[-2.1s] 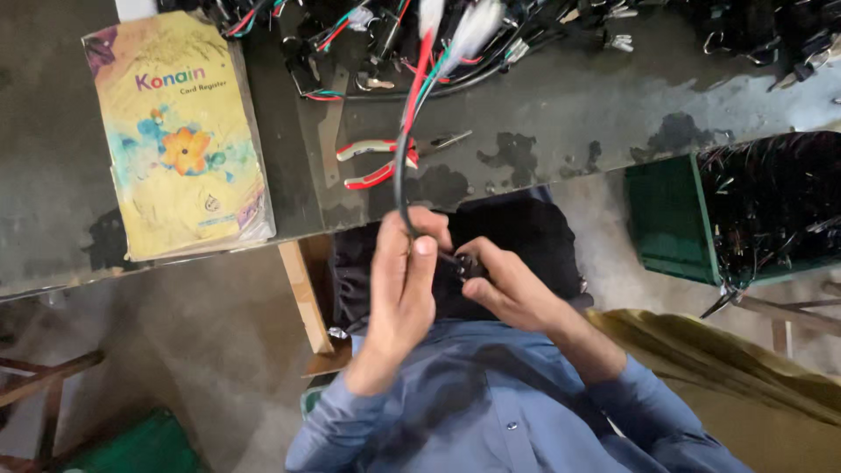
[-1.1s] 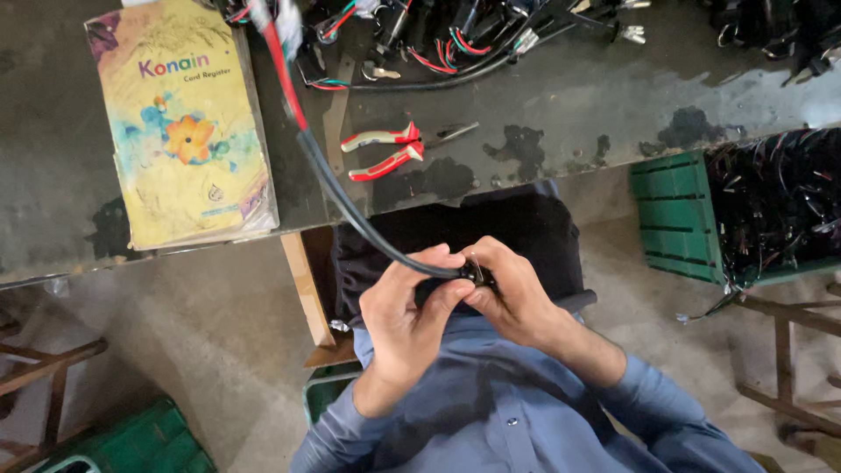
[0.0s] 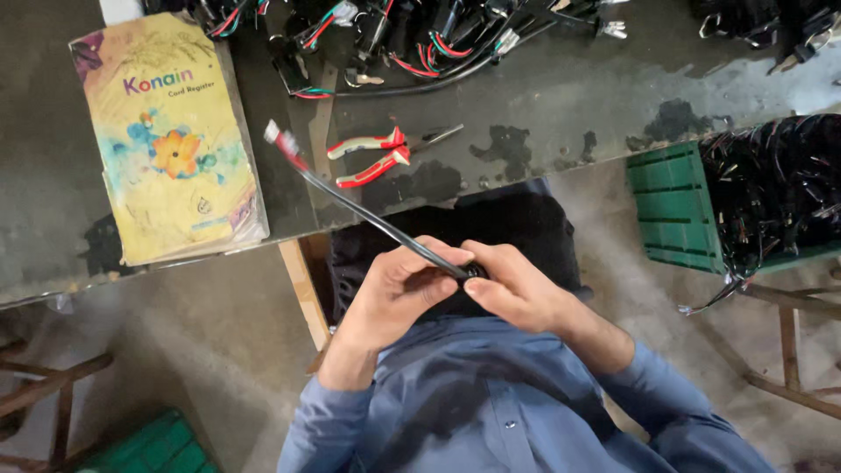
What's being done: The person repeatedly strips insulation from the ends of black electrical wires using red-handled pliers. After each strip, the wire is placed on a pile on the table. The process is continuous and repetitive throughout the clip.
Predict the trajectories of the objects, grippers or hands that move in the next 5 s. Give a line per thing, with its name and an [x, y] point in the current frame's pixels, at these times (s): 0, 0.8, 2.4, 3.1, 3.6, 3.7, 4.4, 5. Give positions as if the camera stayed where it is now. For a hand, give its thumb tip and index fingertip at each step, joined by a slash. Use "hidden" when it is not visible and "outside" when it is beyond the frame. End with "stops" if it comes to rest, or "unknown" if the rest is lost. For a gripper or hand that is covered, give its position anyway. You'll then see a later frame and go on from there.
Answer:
red-handled pliers: [397, 148] [420, 262] [451, 258] [427, 248] [448, 126] stops
black cable with key switch: [381, 223] [447, 158] [397, 217] [787, 99] hidden hidden hidden hidden
black cable with key switch: [357, 95] [357, 95] [357, 95] [357, 95] [365, 59] [379, 16] [451, 212] [380, 236]
left hand: [452, 286]/[460, 263] [441, 271]/[433, 254] [462, 262]/[453, 233] [433, 251]/[415, 240] [383, 77]/[385, 58] [369, 81]/[373, 69] [444, 240]/[452, 258] [381, 255]/[417, 265]
right hand: [469, 282]/[472, 275] [496, 247]/[489, 220] [479, 282]/[482, 257] [669, 114]/[713, 85] [464, 254]/[480, 226] [466, 248]/[475, 221] [492, 237]/[485, 206] [455, 275]/[444, 262]

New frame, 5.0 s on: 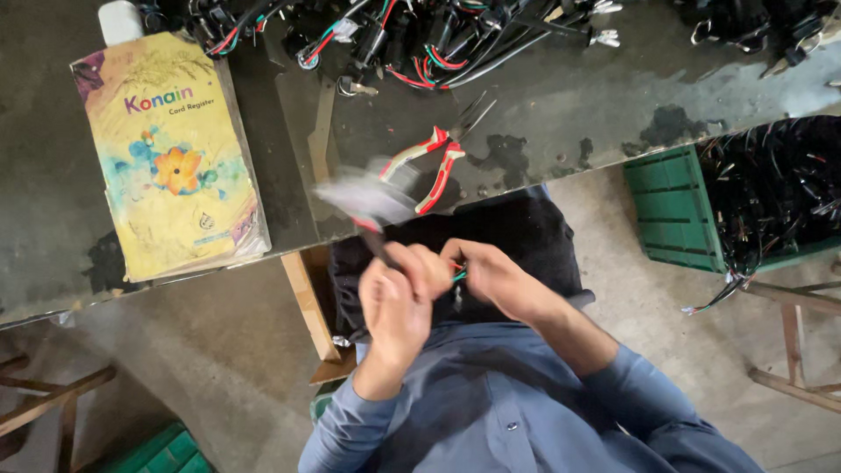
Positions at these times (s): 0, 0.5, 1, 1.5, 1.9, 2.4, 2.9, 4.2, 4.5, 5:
red-handled pliers: [445, 146] [445, 146] [445, 146] [445, 146] [445, 146] [445, 146] [445, 146] [459, 277] [464, 284] [468, 285]
black cable with key switch: [384, 256] [516, 255] [375, 208] [408, 244] [394, 205] [379, 235] [401, 237] [428, 199] [425, 200] [404, 259]
left hand: [386, 277]/[421, 285] [492, 279]/[490, 291] [421, 260]/[427, 261] [461, 274]/[447, 248] [454, 274]/[439, 242] [474, 278]/[473, 257] [482, 275]/[482, 267] [461, 282]/[450, 275] [470, 294]/[457, 289] [477, 288]/[469, 259]
right hand: [459, 292]/[448, 279] [581, 211]/[529, 255] [457, 290]/[468, 286] [470, 291]/[463, 268] [465, 290]/[459, 273] [475, 281]/[477, 255] [484, 281]/[483, 278] [486, 264]/[484, 242] [498, 261]/[495, 236] [495, 310]/[498, 283]

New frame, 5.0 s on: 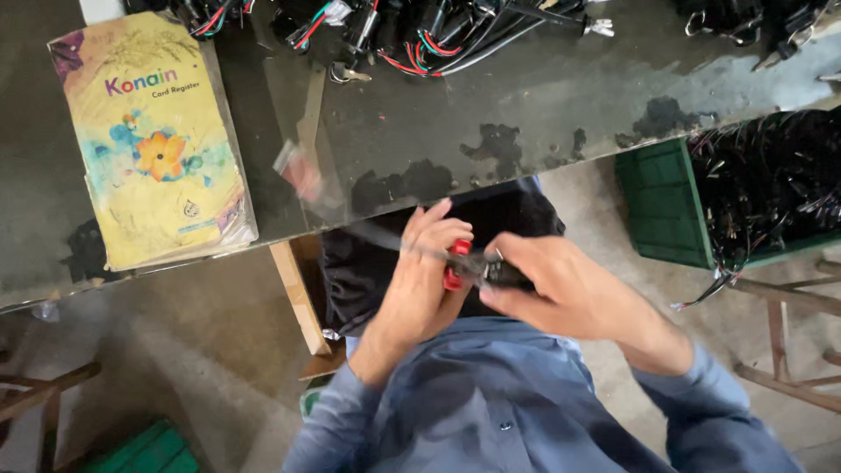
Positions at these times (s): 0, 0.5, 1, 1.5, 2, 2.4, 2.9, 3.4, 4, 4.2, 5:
red-handled pliers: [459, 265] [434, 267] [387, 107] [387, 107] [387, 107] [387, 107] [387, 107] [387, 107] [387, 107] [387, 107] [459, 255]
black cable with key switch: [394, 240] [407, 209] hidden hidden hidden hidden hidden hidden hidden hidden hidden
black cable with key switch: hidden hidden [446, 21] [509, 223] [452, 220] [382, 223] [419, 219] [399, 193] [393, 213] [469, 154] [415, 204]
left hand: [468, 271]/[461, 240] [447, 270]/[433, 253] [476, 51]/[466, 31] [481, 252]/[483, 250] [449, 250]/[460, 271] [397, 226]/[413, 234] [441, 251]/[430, 220] [464, 265]/[463, 243] [468, 276]/[468, 263] [437, 192]/[401, 136] [474, 260]/[465, 244]
right hand: [486, 292]/[489, 265] [468, 261]/[473, 235] [469, 247]/[484, 213] [620, 146]/[577, 160] [489, 263]/[490, 236] [456, 275]/[452, 257] [457, 267]/[448, 240] [456, 266]/[460, 247] [470, 279]/[474, 280] [498, 252]/[493, 219] [481, 268]/[465, 232]

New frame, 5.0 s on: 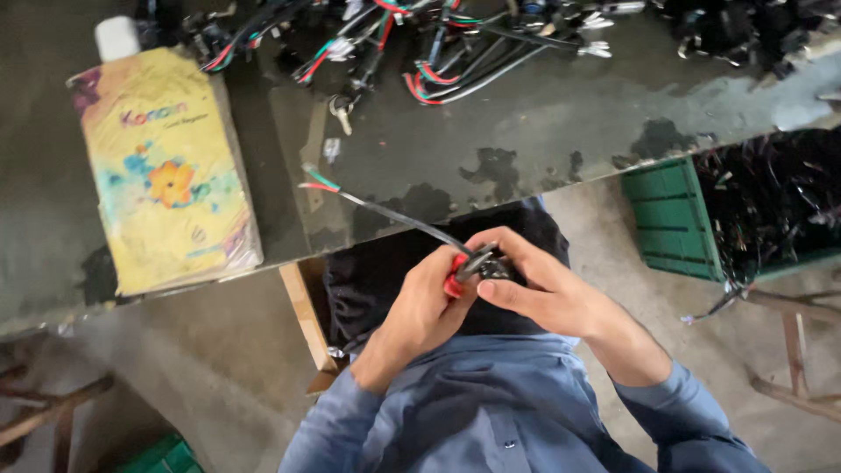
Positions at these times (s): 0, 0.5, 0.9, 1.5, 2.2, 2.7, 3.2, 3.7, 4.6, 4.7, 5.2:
red-handled pliers: [459, 273] [444, 287] [449, 284] [457, 281] [413, 141] stops
black cable with key switch: [414, 225] [420, 203] [416, 208] [401, 256] hidden hidden hidden hidden hidden hidden hidden
tangled bunch of black cables: [414, 42] [414, 42] [414, 42] [414, 42] [414, 42] outside outside outside outside outside outside
left hand: [473, 278]/[464, 262] [458, 296]/[443, 286] [461, 293]/[447, 277] [462, 280]/[460, 256] [446, 147]/[446, 105] [499, 82]/[491, 76] unknown
right hand: [478, 287]/[463, 251] [470, 279]/[464, 252] [472, 273]/[478, 242] [489, 321]/[486, 292] [514, 257]/[529, 240] [506, 286]/[514, 269] [490, 299]/[493, 286] [451, 273]/[450, 265] [455, 263]/[453, 257] [452, 263]/[450, 257] [457, 257]/[453, 252]

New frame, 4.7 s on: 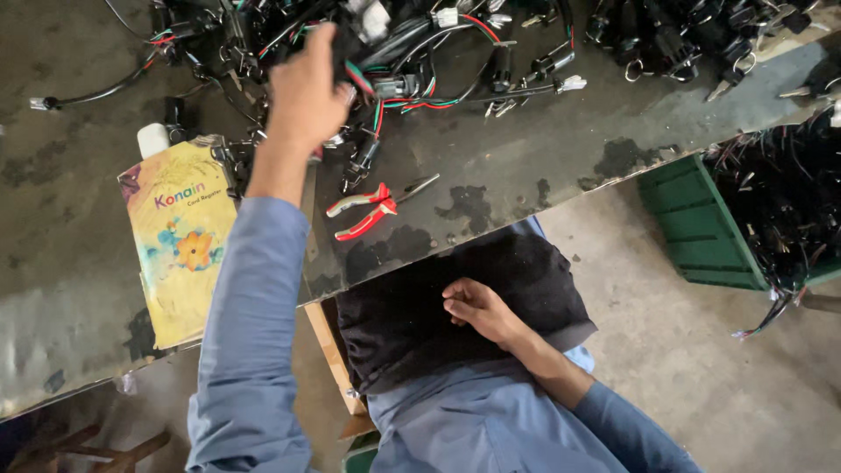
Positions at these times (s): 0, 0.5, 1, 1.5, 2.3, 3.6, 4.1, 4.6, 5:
red-handled pliers: [384, 200] [384, 200] [384, 200] [391, 199] [399, 223] stops
tangled bunch of black cables: [348, 53] [257, 74] [378, 90] [363, 109] [376, 106] [354, 131] stops
black cable with key switch: hidden hidden hidden hidden [382, 168] [434, 292] [373, 283] [347, 258] [343, 300]
left hand: [352, 87]/[333, 32] [205, 34]/[169, 9] [416, 126]/[423, 64] [401, 224]/[383, 191] [352, 103]/[339, 82] [429, 315]/[435, 314] [393, 306]/[414, 316] [381, 288]/[384, 273] [419, 311]/[403, 288]
right hand: [447, 304]/[446, 299] [452, 298]/[449, 293] [456, 294]/[452, 290] [469, 236]/[474, 227] [400, 201]/[395, 161] [442, 265]/[420, 275] [425, 298]/[419, 282] [441, 330]/[438, 314] [434, 325]/[431, 298]

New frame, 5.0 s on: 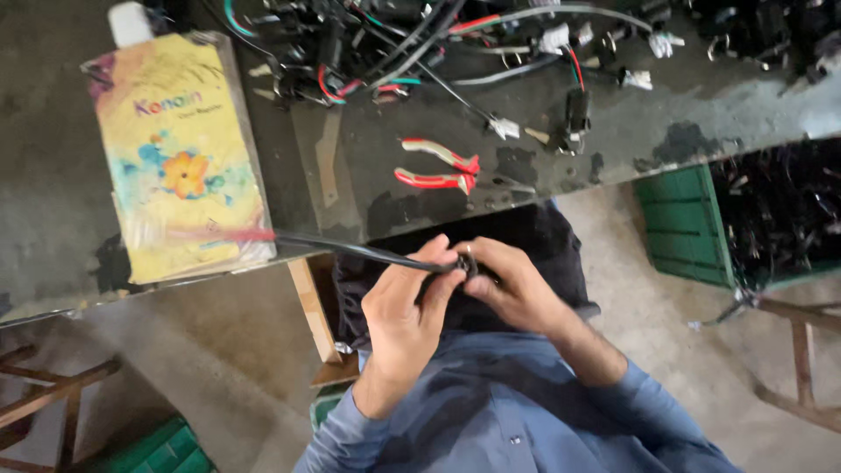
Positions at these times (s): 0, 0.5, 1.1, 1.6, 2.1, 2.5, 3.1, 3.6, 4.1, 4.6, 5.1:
red-handled pliers: [467, 173] [467, 173] [467, 173] [475, 172] [485, 268] [462, 285] [460, 287] [465, 291] [442, 273] [435, 155] [435, 155]
black cable with key switch: [361, 251] [386, 211] [375, 236] [490, 148] [430, 219] [425, 209] [420, 202] [385, 291] [782, 95] hidden hidden
black cable with key switch: hidden hidden hidden hidden hidden hidden hidden hidden hidden [405, 45] outside
left hand: [452, 273]/[438, 246] [466, 276]/[452, 238] [460, 288]/[468, 269] [466, 201]/[453, 145] [492, 285]/[486, 270] [467, 295]/[458, 279] [475, 291]/[460, 272] [473, 285]/[469, 266] [449, 274]/[428, 259] [417, 114]/[391, 65] outside
right hand: [461, 289]/[455, 258] [464, 280]/[462, 250] [472, 286]/[471, 289] [522, 250]/[524, 222] [513, 273]/[496, 243] [488, 271]/[486, 243] [490, 263]/[496, 234] [503, 327]/[496, 298] [626, 160]/[644, 133] [603, 85]/[634, 61] [625, 95]/[664, 76]

